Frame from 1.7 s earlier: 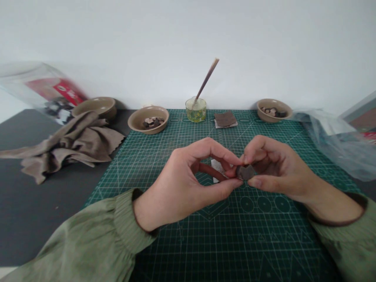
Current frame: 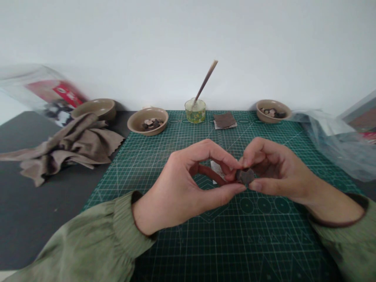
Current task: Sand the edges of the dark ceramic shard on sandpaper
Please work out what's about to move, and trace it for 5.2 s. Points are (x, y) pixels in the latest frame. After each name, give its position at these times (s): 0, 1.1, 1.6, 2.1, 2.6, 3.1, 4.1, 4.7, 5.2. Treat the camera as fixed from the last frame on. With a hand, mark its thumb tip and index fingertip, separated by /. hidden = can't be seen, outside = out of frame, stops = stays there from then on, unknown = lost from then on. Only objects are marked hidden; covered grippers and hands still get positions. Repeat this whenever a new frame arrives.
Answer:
dark ceramic shard: (246, 177) (246, 181) (247, 182) (247, 181) (247, 181) (247, 177) (230, 165) (229, 164) (224, 167)
left hand: (244, 189)/(240, 170) (239, 203)/(242, 175) (243, 195)/(239, 176) (243, 194)/(240, 176) (243, 194)/(239, 175) (243, 193)/(236, 177) (224, 179)/(229, 165) (226, 178)/(227, 164) (224, 177)/(222, 165)
right hand: (250, 193)/(247, 168) (250, 198)/(250, 172) (250, 199)/(250, 172) (250, 199)/(250, 172) (251, 198)/(249, 172) (249, 197)/(248, 170) (231, 169)/(231, 165) (229, 167)/(229, 164) (228, 169)/(228, 166)

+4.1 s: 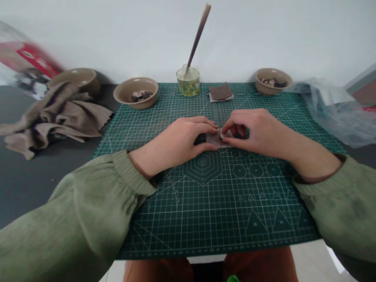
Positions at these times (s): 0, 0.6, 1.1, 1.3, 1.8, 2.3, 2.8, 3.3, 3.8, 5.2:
dark ceramic shard: (223, 136) (222, 135) (218, 138) (220, 135) (225, 137) (220, 141) (225, 120) (224, 125) (227, 126) hidden
worn grey sandpaper piece: (217, 140) (217, 140) (217, 140) (217, 140) (217, 140) (217, 140) (217, 140) (217, 140) (217, 140) (220, 120)
left hand: (217, 149)/(222, 136) (219, 147)/(221, 135) (217, 148)/(216, 136) (217, 148)/(214, 137) (215, 148)/(210, 141) (215, 148)/(209, 141) (221, 149)/(223, 123) (226, 133)/(226, 123) (227, 134)/(230, 123) (203, 130)/(213, 115)
right hand: (225, 140)/(225, 136) (223, 138)/(223, 135) (221, 140)/(222, 137) (222, 140)/(223, 136) (221, 140)/(222, 138) (222, 141)/(222, 139) (225, 130)/(228, 122) (227, 136)/(228, 115) (232, 139)/(231, 120) (232, 121)/(228, 120)

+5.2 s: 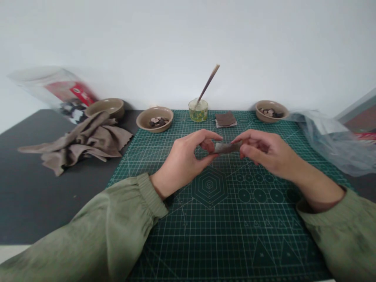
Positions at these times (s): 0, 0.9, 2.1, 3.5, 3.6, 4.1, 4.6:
worn grey sandpaper piece: (227, 147) (227, 149) (228, 141) (233, 146) (233, 146) (231, 134) (228, 140)
left hand: (211, 155)/(221, 143) (205, 147)/(213, 148) (222, 152)/(212, 151) (211, 145)/(214, 150) (211, 145)/(214, 150) (219, 142)/(214, 144) (218, 142)/(214, 152)
right hand: (237, 149)/(234, 147) (247, 145)/(244, 151) (241, 143)/(242, 143) (245, 144)/(243, 140) (244, 144)/(243, 141) (242, 137)/(242, 138) (238, 143)/(240, 142)

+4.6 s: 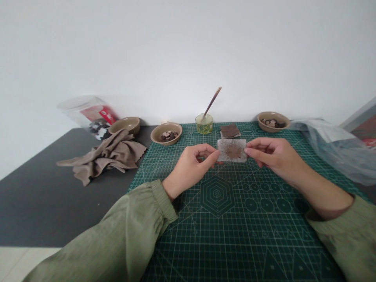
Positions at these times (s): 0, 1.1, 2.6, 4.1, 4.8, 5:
dark ceramic shard: hidden (241, 162) (238, 164) (235, 169) stops
worn grey sandpaper piece: (232, 150) (233, 169) (229, 171) stops
left hand: (223, 153)/(220, 162) (226, 177)/(231, 164) (228, 180)/(232, 169) (228, 177)/(230, 166) stops
right hand: (242, 153)/(244, 152) (241, 169)/(235, 162) (242, 171)/(233, 166) (235, 171)/(235, 168) stops

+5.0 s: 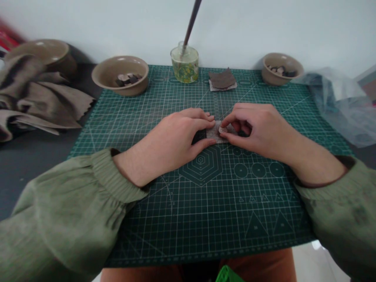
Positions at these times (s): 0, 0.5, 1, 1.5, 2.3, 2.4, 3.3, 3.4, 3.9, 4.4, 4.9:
dark ceramic shard: (223, 131) (222, 133) (225, 127) (225, 137) (220, 127) (219, 136) (216, 135) (230, 132) (217, 136) (229, 120) (232, 120)
left hand: (216, 140)/(218, 129) (215, 140)/(218, 127) (215, 140)/(218, 127) (215, 140)/(218, 127) (215, 141)/(217, 127) (215, 141)/(217, 127) (217, 141)/(217, 127) (218, 140)/(216, 127) (216, 141)/(218, 128) (230, 128)/(228, 117) (229, 130)/(232, 117)
right hand: (223, 134)/(223, 132) (224, 134)/(224, 133) (224, 134)/(225, 131) (223, 137)/(224, 135) (224, 133)/(224, 130) (224, 136)/(223, 133) (223, 135)/(223, 133) (223, 133)/(224, 132) (222, 137)/(223, 135) (230, 139)/(234, 117) (233, 140)/(238, 113)

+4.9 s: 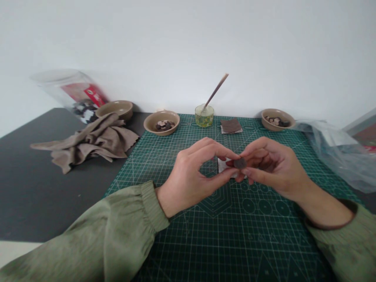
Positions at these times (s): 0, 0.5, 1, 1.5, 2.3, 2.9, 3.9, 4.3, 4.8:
dark ceramic shard: (239, 163) (241, 165) (244, 165) (244, 167) (243, 168) (244, 170) stops
left hand: (238, 170)/(239, 162) (241, 173)/(241, 160) (241, 173)/(241, 161) (241, 174)/(241, 161) (240, 181)/(240, 164) (240, 184)/(241, 166) stops
right hand: (241, 177)/(243, 158) (242, 178)/(245, 159) (243, 179)/(246, 161) (245, 180)/(248, 161) (246, 182)/(248, 162) stops

